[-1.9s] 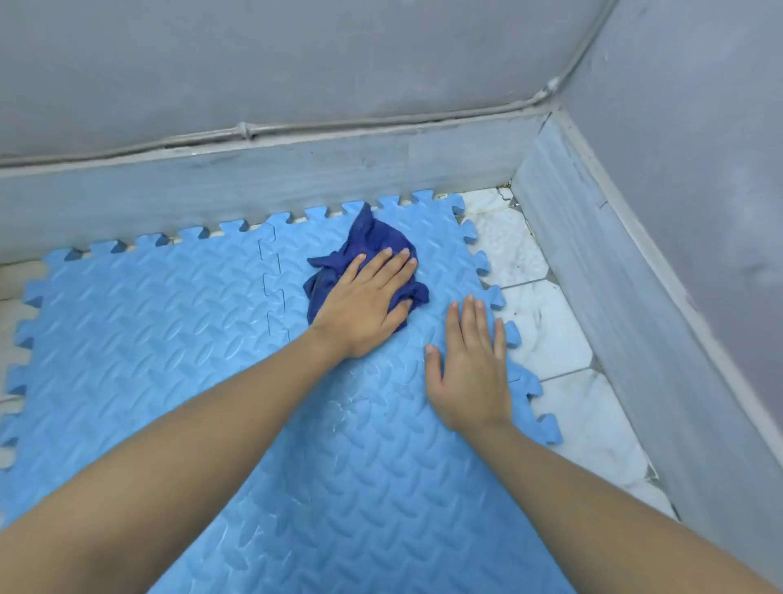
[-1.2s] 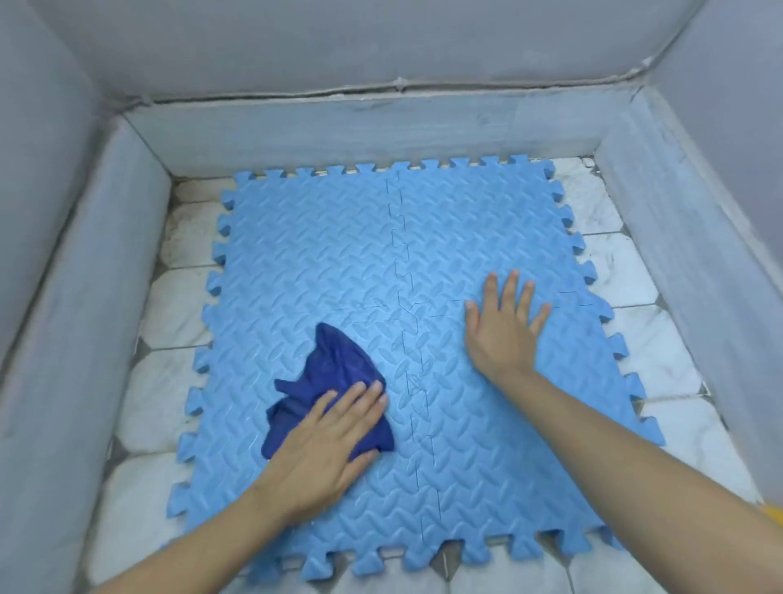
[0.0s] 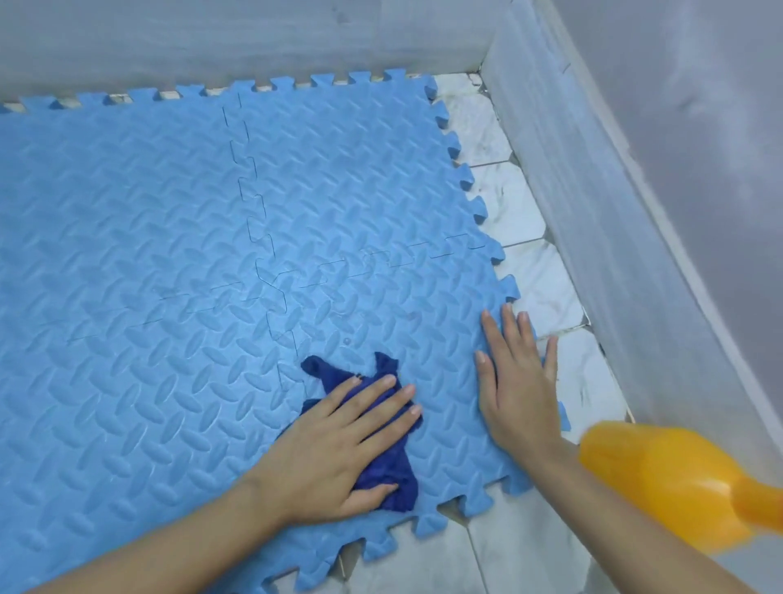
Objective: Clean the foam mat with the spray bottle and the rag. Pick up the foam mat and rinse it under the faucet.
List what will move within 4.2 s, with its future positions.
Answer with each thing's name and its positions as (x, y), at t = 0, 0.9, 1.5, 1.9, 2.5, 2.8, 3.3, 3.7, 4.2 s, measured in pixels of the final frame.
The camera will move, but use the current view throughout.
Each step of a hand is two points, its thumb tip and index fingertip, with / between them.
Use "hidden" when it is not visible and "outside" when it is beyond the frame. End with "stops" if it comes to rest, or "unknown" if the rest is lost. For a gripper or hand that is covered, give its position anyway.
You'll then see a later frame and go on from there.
dark blue rag: (361, 429) (454, 250) (417, 394) (433, 390) outside outside outside hidden hidden
left hand: (392, 477)/(410, 404) (498, 279)/(497, 235) (455, 479)/(465, 407) (459, 449)/(479, 402) (636, 561)/(613, 433) (570, 468)/(559, 358) (258, 209)/(137, 68) (3, 237)/outside (65, 280)/outside
right hand: (485, 351)/(486, 312) (535, 363)/(544, 311) (523, 375)/(542, 338) (568, 547)/(582, 481) outside outside/(643, 535) (560, 298)/(616, 223) (419, 192)/(474, 111) (394, 201)/(455, 181)

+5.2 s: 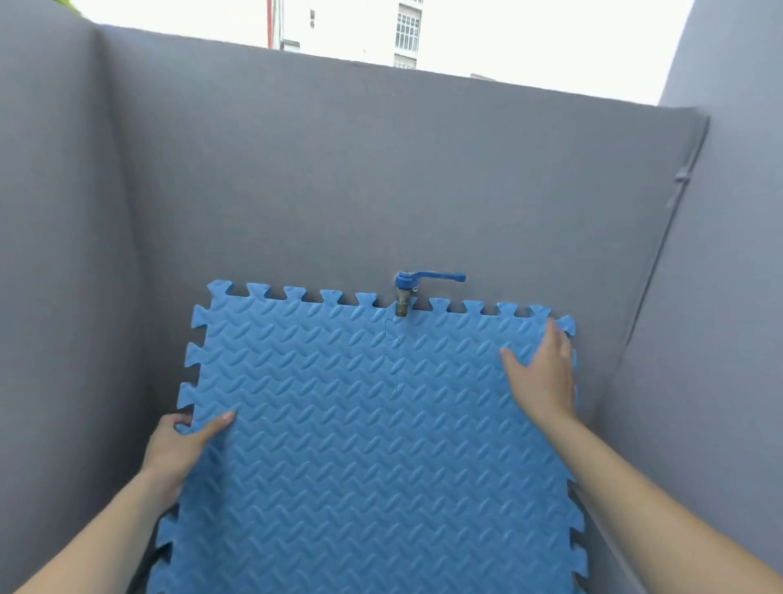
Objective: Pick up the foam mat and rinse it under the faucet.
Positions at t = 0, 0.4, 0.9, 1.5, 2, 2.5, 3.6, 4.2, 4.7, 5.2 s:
blue foam puzzle mat: (389, 472) (384, 459) (385, 473) (382, 471) (384, 463) (447, 455) (341, 496) (362, 528) (365, 533) (371, 506)
left hand: (239, 414)/(204, 422) (243, 408)/(210, 415) (239, 409)/(200, 418) (237, 405)/(202, 408) (239, 407)/(205, 409) (301, 431)/(284, 427) (194, 430)/(164, 438) (248, 418)/(203, 413) (257, 448)/(191, 426) (252, 450)/(192, 432)
right hand: (504, 347)/(548, 321) (391, 282)/(408, 276) (390, 278)/(413, 281) (390, 277)/(418, 276) (406, 329)/(440, 305) (317, 399)/(323, 363) (456, 463)/(470, 424) (289, 470)/(289, 426) (470, 552)/(470, 499) (393, 327)/(434, 280)

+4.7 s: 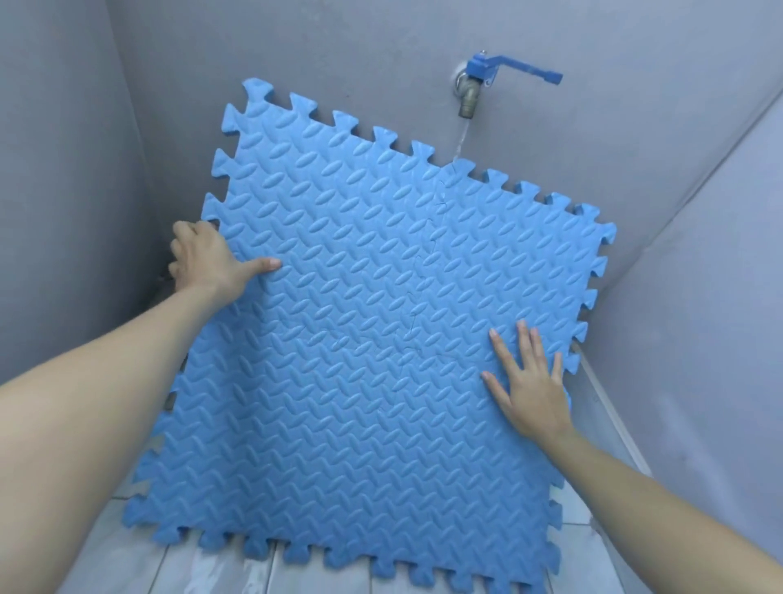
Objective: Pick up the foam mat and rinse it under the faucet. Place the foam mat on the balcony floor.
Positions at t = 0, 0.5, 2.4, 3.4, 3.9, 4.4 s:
blue foam puzzle mat: (389, 349) (399, 326) (415, 364) (533, 261) (489, 275) outside
left hand: (283, 259)/(205, 228) (278, 259)/(207, 234) (268, 299)/(203, 252) unknown
right hand: (484, 373)/(491, 332) (462, 126)/(527, 67) (592, 407)/(607, 470) (690, 286)/(744, 348) (681, 271)/(682, 269) unknown

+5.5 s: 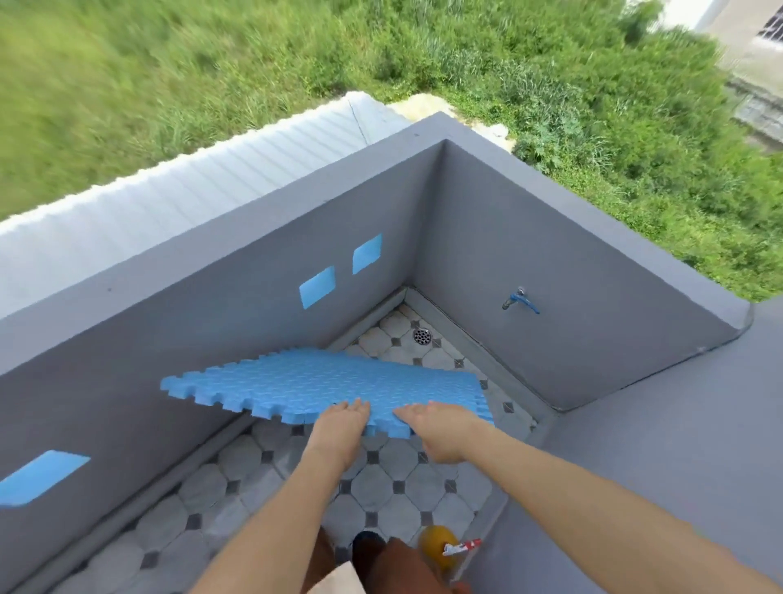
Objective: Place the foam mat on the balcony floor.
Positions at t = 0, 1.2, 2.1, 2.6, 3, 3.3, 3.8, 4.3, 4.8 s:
blue foam puzzle mat: (349, 386) outside outside outside outside stops
left hand: (347, 428)/(364, 390) outside outside outside outside outside outside outside outside
right hand: (431, 433)/(400, 407) outside outside outside outside outside outside outside outside

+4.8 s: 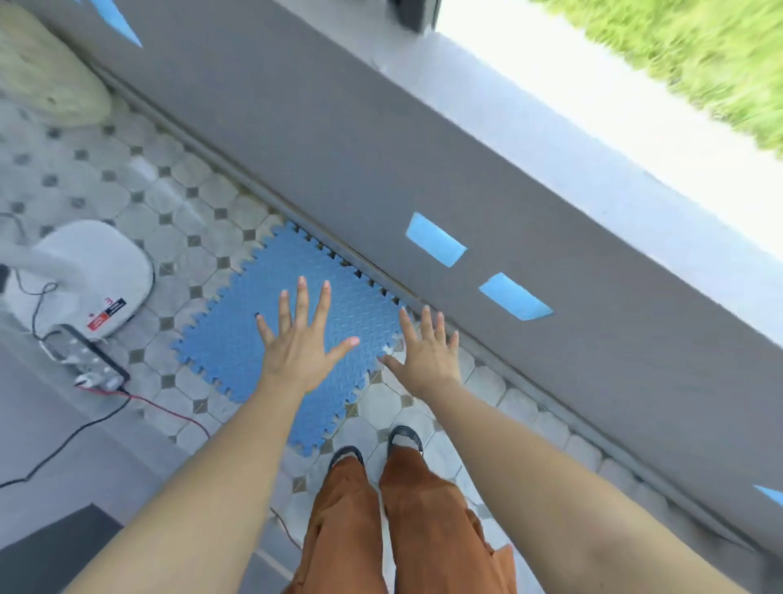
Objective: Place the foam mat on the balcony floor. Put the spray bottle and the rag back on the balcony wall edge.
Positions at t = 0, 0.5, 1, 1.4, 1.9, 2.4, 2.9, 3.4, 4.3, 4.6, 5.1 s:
dark blue rag: (411, 593) (411, 593) (411, 593) (411, 593) outside (439, 593) outside outside outside outside outside
left hand: (357, 336)/(323, 281) (547, 393)/(562, 316) outside outside outside outside outside outside outside outside outside
right hand: (382, 351)/(405, 304) (616, 443)/(661, 434) outside outside outside outside outside unknown

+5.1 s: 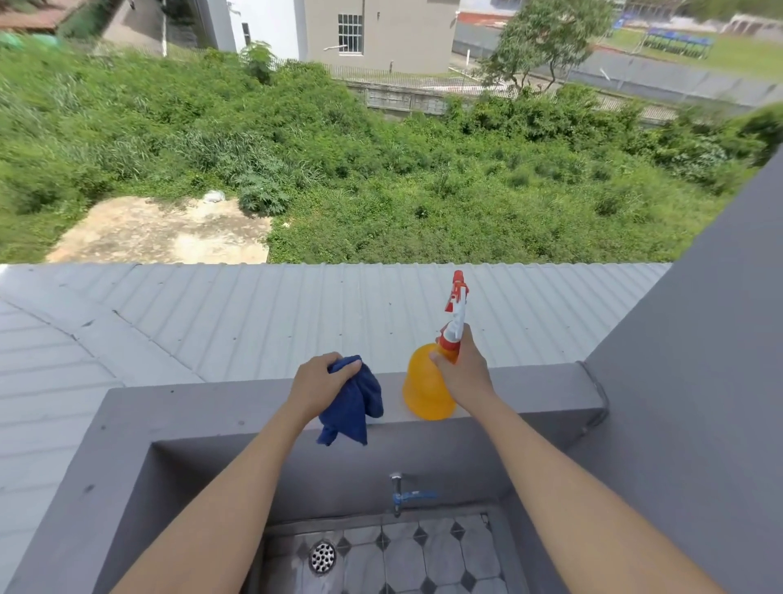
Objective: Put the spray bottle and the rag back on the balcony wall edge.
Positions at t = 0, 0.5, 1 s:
left hand: (357, 362)/(345, 381) (346, 381)/(317, 374) (369, 419)/(353, 374)

